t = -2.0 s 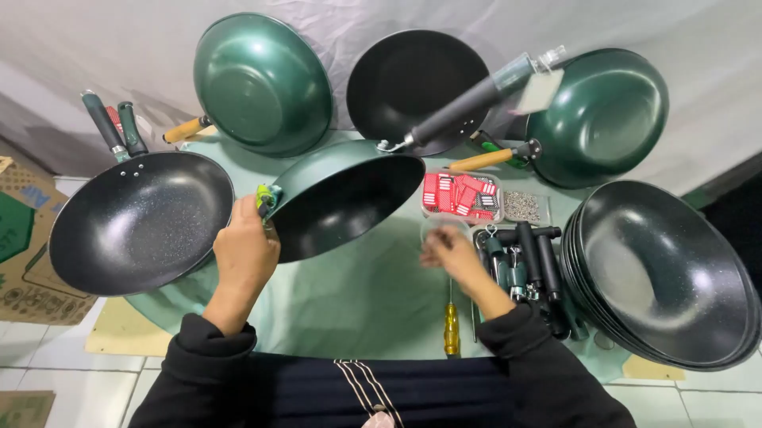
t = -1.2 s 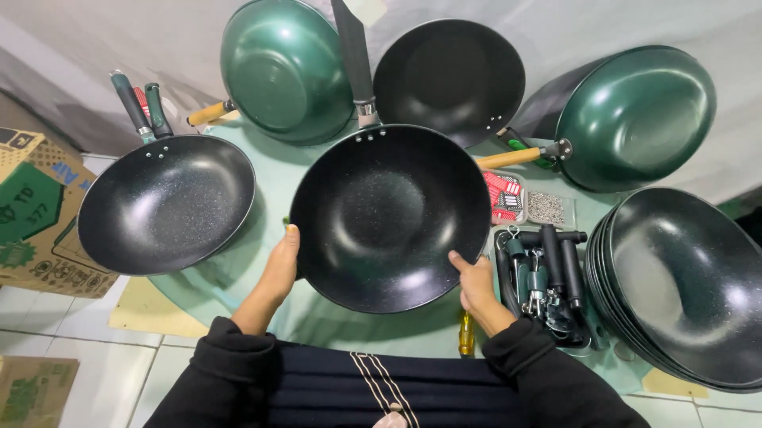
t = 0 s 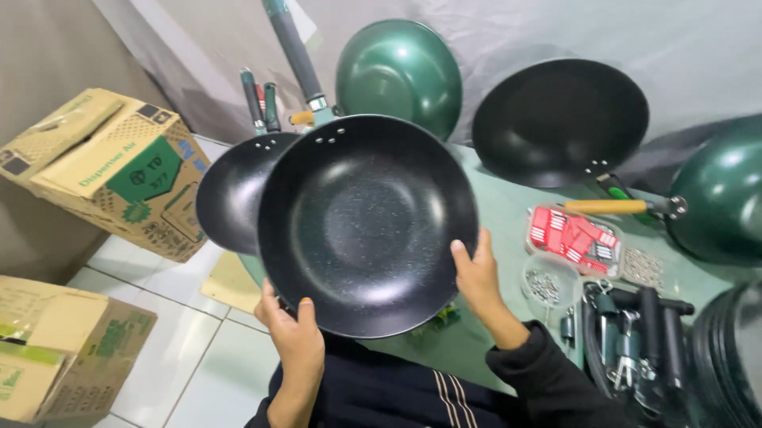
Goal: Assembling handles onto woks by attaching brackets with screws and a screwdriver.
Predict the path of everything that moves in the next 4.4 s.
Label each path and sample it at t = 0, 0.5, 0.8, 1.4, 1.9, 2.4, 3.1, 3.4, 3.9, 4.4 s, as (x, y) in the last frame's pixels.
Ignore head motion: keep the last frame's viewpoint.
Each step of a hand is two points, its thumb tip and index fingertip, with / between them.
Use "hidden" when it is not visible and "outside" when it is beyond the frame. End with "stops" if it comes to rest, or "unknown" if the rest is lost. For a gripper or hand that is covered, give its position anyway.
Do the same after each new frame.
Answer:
green wok with black handle: (367, 226) (263, 189) (258, 190) (265, 197) (267, 202) (301, 197) stops
green wok without handle: (748, 357) (748, 357) (748, 357) (748, 357) (748, 357) (748, 357) (748, 357) (748, 357) outside outside
left hand: (307, 306)/(271, 278) (208, 252)/(170, 227) (206, 245)/(179, 222) (212, 251)/(202, 227) (212, 252)/(198, 233) (271, 234)/(245, 208) (676, 299)/(677, 303) outside/(742, 318) outside/(741, 336) (751, 319)/(713, 325)
right hand: (458, 247)/(468, 225) (338, 193)/(346, 182) (333, 192)/(343, 180) (336, 194)/(348, 181) (336, 202)/(353, 189) (381, 226)/(381, 220) (720, 318)/(706, 321) outside outside (761, 358)/(718, 356)

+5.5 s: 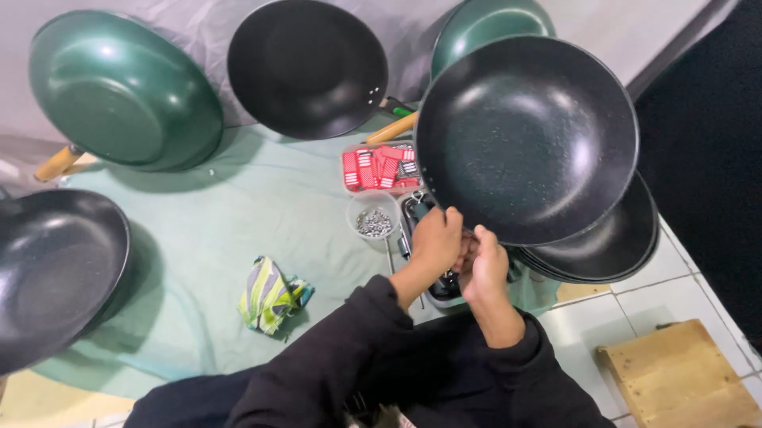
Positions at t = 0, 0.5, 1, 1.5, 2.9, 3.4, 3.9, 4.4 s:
green wok without handle: (526, 140) (349, 175) (261, 216) (255, 220) (253, 212) stops
left hand: (451, 210)/(450, 231) (337, 270)/(358, 289) (299, 279)/(321, 282) (315, 261)/(338, 264) (396, 246)/(402, 243) (425, 247)/(427, 240) (440, 258)/(430, 232) (457, 272)/(453, 263)
right hand: (482, 222)/(465, 242) (384, 261)/(385, 285) (328, 252)/(332, 265) (335, 233)/(339, 245) (423, 209)/(421, 210) (438, 193)/(428, 195) (449, 229)/(436, 226) (456, 221)/(451, 227)

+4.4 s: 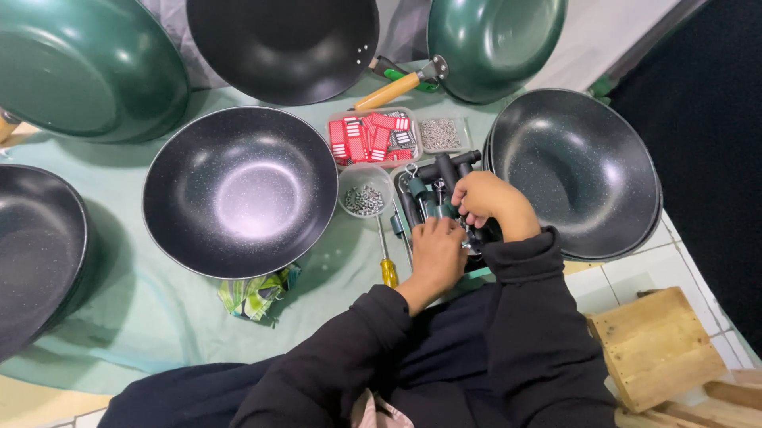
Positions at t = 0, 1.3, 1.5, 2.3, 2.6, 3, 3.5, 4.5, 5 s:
green wok without handle: (240, 193) (240, 193) (240, 193) (230, 189) (211, 173) (185, 150) (192, 182) (223, 203) (225, 210)
metal handle bracket: hidden (389, 203) (356, 203) (340, 209) (311, 215) (306, 206) (303, 200) (310, 192) (265, 248)
left hand: (465, 252)/(461, 242) (375, 208)/(378, 204) (342, 214)/(343, 207) (322, 230)/(307, 225) (289, 207)/(289, 202) (238, 199)/(258, 205) (171, 222)/(178, 209) (278, 239)/(289, 232) (273, 245)/(292, 251)
right hand: (464, 198)/(458, 204) (392, 224)/(386, 208) (354, 218)/(357, 223) (337, 200)/(334, 202) (296, 219)/(303, 225) (301, 215)/(300, 218) (297, 213)/(292, 201) (311, 207)/(317, 200) (275, 264)/(266, 261)

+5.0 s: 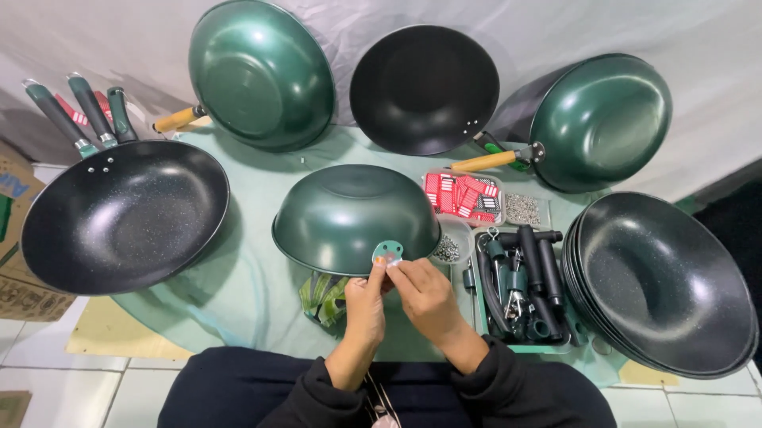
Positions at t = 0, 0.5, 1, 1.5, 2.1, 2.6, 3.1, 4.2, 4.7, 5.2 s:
metal handle bracket: (388, 256) (382, 261) (382, 262) (403, 239) (488, 214) (379, 268) (378, 268) (382, 267) (381, 266) (429, 233)
left hand: (380, 258)/(392, 268) (371, 256)/(375, 264) (371, 256)/(374, 262) (363, 256)/(378, 263) (367, 257)/(380, 263) (359, 261)/(372, 275) (367, 263)/(375, 272) (368, 268)/(372, 271) (366, 259)/(378, 259) (359, 256)/(376, 260)
right hand: (393, 270)/(385, 266) (383, 311)/(388, 263) (388, 292)/(387, 277) (404, 263)/(409, 255) (489, 231)/(494, 228) (381, 296)/(378, 286) (381, 294)/(379, 283) (380, 295)/(382, 284) (379, 293)/(380, 283) (425, 257)/(432, 248)

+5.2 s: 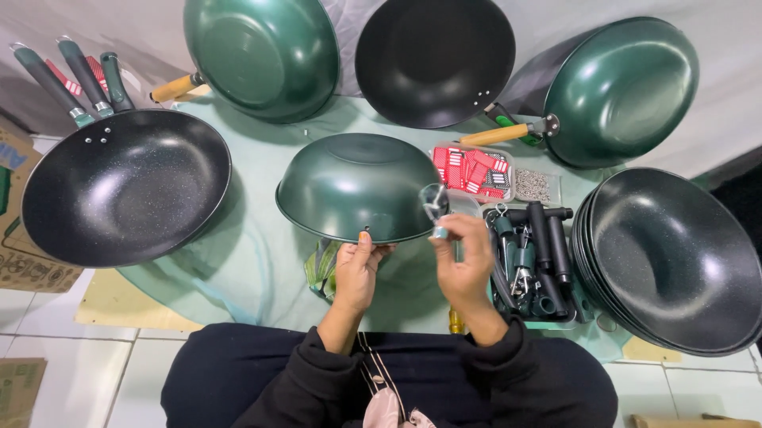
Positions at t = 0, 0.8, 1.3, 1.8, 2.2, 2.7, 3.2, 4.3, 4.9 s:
metal handle bracket: (436, 208) (382, 247) (380, 244) (412, 215) (422, 212) (381, 243) (380, 245) stops
right hand: (432, 233)/(439, 224) (381, 275)/(381, 264) (378, 274)/(380, 262) (410, 239)/(415, 234) (412, 237)/(425, 230) (378, 271)/(380, 261) (376, 273)/(378, 263) (458, 214)/(454, 212) (444, 213)/(444, 209)

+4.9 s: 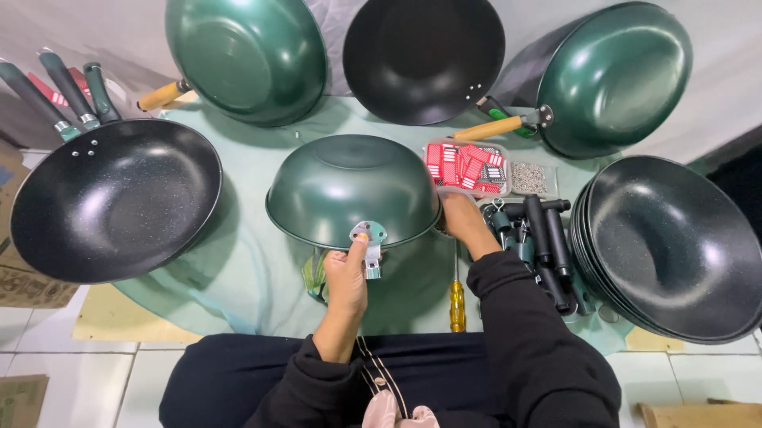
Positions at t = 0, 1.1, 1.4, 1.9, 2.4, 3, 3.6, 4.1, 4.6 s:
right hand: (440, 210)/(440, 205) (439, 207)/(438, 203) (436, 208)/(437, 204) (466, 193)/(460, 189) (392, 295)/(392, 291) (383, 237)/(388, 226) (382, 241)/(384, 230) (382, 240)/(381, 235) (382, 240)/(379, 234)

